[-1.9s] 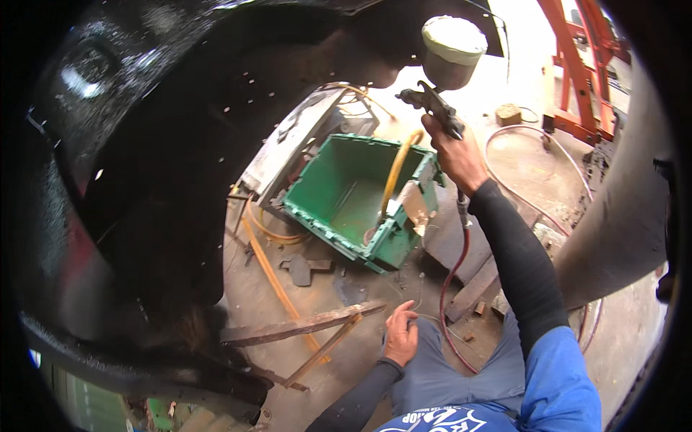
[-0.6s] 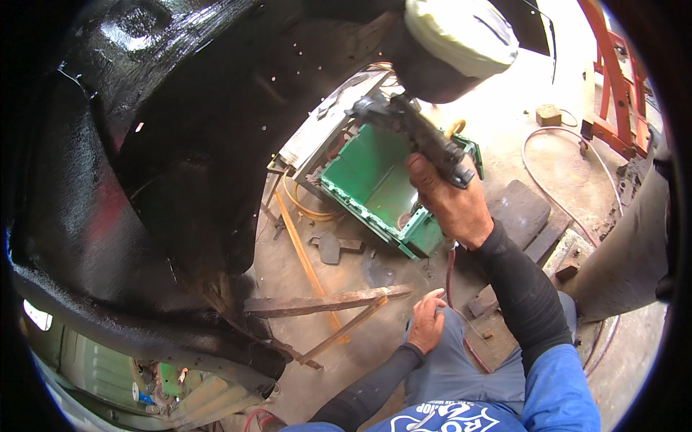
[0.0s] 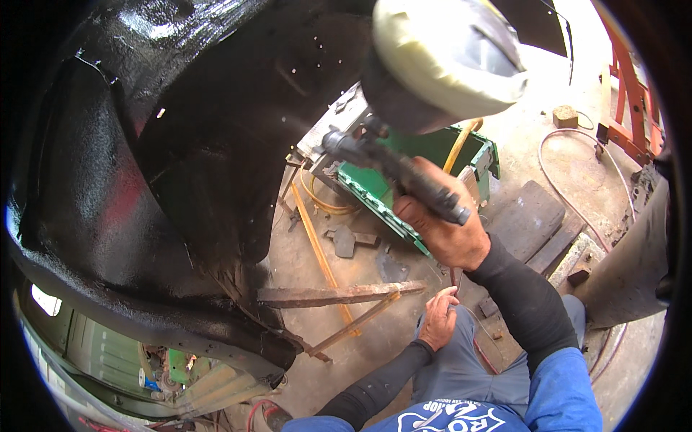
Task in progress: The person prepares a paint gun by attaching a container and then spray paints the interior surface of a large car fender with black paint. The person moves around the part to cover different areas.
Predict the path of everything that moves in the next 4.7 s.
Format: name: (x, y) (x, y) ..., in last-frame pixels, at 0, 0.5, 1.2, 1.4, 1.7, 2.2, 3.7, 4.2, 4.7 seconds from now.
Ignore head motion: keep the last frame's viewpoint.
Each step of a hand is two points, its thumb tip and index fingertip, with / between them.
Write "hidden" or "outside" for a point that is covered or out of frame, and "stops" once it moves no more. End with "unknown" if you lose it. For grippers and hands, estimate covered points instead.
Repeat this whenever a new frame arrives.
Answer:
gravity-feed paint spray gun with cup: (405, 130) (477, 108) (367, 194) (330, 226) (318, 255) (354, 233) (356, 253) (338, 265) (346, 236)
red air hose: (454, 281) (466, 277) (470, 338) (470, 350) (470, 363) hidden (433, 307) (443, 316) (416, 271)
left hand: (450, 311)/(455, 301) (451, 309)/(455, 300) (452, 313)/(457, 303) (453, 313)/(455, 305) (451, 322)/(455, 308) (455, 313)/(458, 306) (444, 364)/(443, 350) stops
right hand: (386, 213)/(401, 197) (480, 188)/(449, 180) (368, 241)/(390, 237) (343, 271)/(363, 263) (342, 298)/(365, 287) (356, 260)/(368, 254) (366, 258)/(368, 276) (347, 276)/(366, 291) (360, 218)/(366, 259)

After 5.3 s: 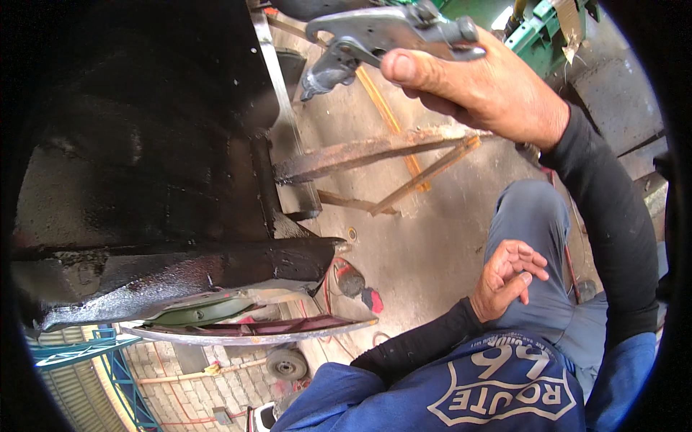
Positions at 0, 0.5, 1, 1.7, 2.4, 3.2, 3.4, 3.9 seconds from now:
gravity-feed paint spray gun with cup: (373, 35) outside (348, 52) hidden hidden hidden hidden hidden
red air hose: (569, 265) (583, 346) (598, 340) hidden hidden hidden hidden hidden
left hand: (525, 276)/(528, 249) (526, 272)/(530, 245) (523, 270)/(527, 243) (523, 268)/(527, 239) (522, 266)/(527, 238) stops

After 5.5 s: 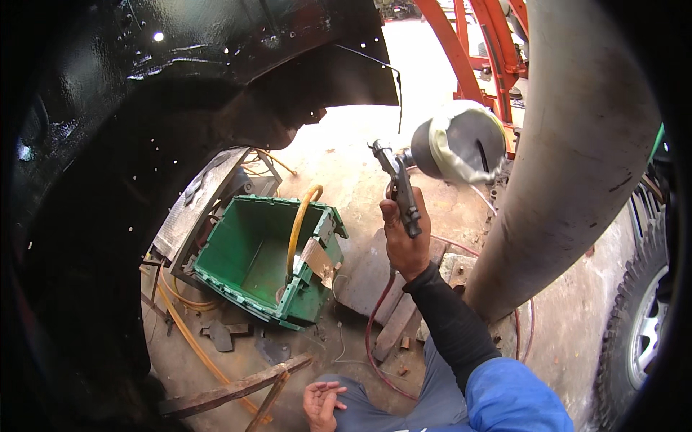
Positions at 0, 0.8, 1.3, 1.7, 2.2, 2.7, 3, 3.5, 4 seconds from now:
gravity-feed paint spray gun with cup: (422, 162) (392, 171) (399, 194) (349, 178) (363, 155) (388, 180) (393, 181) (391, 181) (378, 180)
red air hose: (370, 329) (390, 295) (362, 313) (364, 302) (361, 293) (373, 289) (366, 285) (364, 281) (362, 282)
left hand: (331, 393)/(323, 383) (446, 335)/(451, 313) (461, 320)/(463, 300) (457, 316)/(458, 293) (447, 313)/(447, 288) (423, 339)/(424, 313) (426, 343)/(422, 321) (417, 339)/(414, 317) (417, 341)/(417, 320)
right hand: (378, 204)/(390, 198) (365, 207)/(375, 181) (377, 209)/(379, 201) (345, 207)/(353, 195) (346, 191)/(361, 193) (379, 196)/(370, 203) (391, 190)/(374, 202) (387, 191)/(371, 204) (360, 197)/(355, 204)

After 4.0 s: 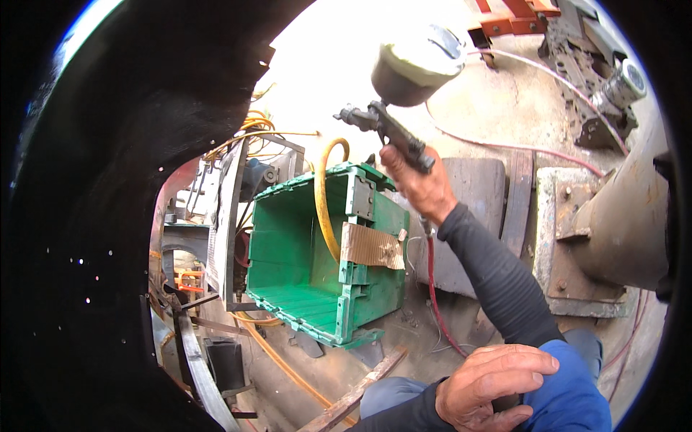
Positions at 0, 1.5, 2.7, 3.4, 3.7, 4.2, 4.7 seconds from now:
gravity-feed paint spray gun with cup: (398, 106) (210, 177) (180, 94) (184, 151) (188, 161) (160, 248) (156, 323)
red air hose: (432, 292) (436, 330) (358, 335) (437, 322) (444, 321) (467, 310) (480, 319)
left hand: (522, 415)/(526, 382) (215, 199)/(246, 188) (180, 112)/(207, 134) (194, 171)/(218, 164) (198, 183)/(221, 170) (184, 257)/(216, 221) (178, 337)/(210, 288)
right hand: (379, 151)/(382, 159) (434, 297)/(432, 265) (443, 308)/(439, 276) (441, 315)/(441, 284) (445, 312)/(446, 281) (453, 308)/(451, 275) (456, 308)/(455, 276)

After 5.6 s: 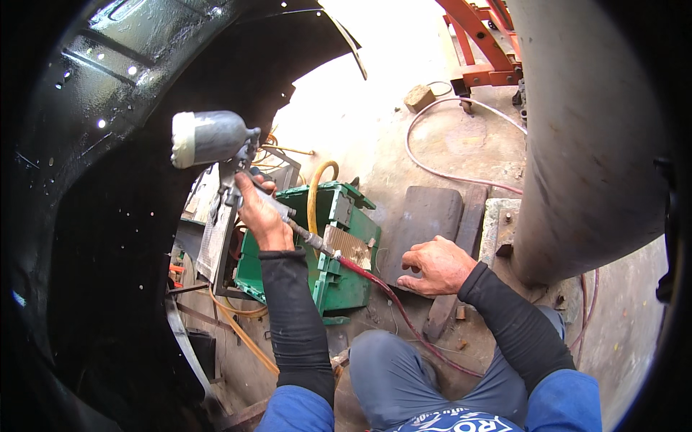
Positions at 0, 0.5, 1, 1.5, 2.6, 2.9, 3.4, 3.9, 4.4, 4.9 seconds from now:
gravity-feed paint spray gun with cup: (227, 160) (236, 155) (276, 176) (322, 209) outside (253, 367) (655, 207) hidden hidden hidden
red air hose: (398, 305) (398, 302) (384, 311) (380, 334) hidden hidden hidden hidden hidden hidden
left hand: (234, 177)/(251, 176) (247, 171)/(263, 168) (291, 207)/(300, 187) (338, 251)/(330, 225) outside outside unknown
right hand: (403, 283)/(415, 272) (404, 283)/(416, 271) (414, 272)/(424, 260) (383, 294)/(396, 275) unknown

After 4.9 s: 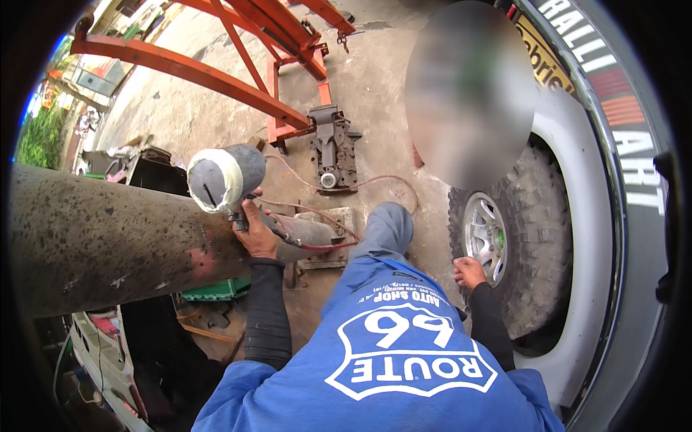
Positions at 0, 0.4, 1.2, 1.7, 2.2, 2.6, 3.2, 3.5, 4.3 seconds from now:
gravity-feed paint spray gun with cup: (229, 186) (267, 186) (301, 189) (287, 190) (259, 190) (244, 138) (204, 55) (164, 67) (110, 103)
red air hose: (351, 238) (345, 202) (270, 157) (281, 122) (248, 97) (242, 85) (276, 90) (258, 123) (224, 151)
left hand: (245, 200)/(255, 191) (276, 202)/(274, 199) (304, 197)/(294, 203) (301, 191)/(302, 199) (280, 188)/(282, 194) (261, 137)/(263, 150) (255, 70)/(206, 100) (298, 144)/(296, 150) (326, 194)/(334, 200)
right hand: (456, 259)/(455, 263) (461, 203)/(462, 206) (409, 122)/(415, 127) (379, 94)/(383, 98) (353, 102)/(357, 106) (322, 99)/(307, 101) (214, 79)/(205, 85) (171, 88)/(167, 95) (117, 114)/(121, 120)

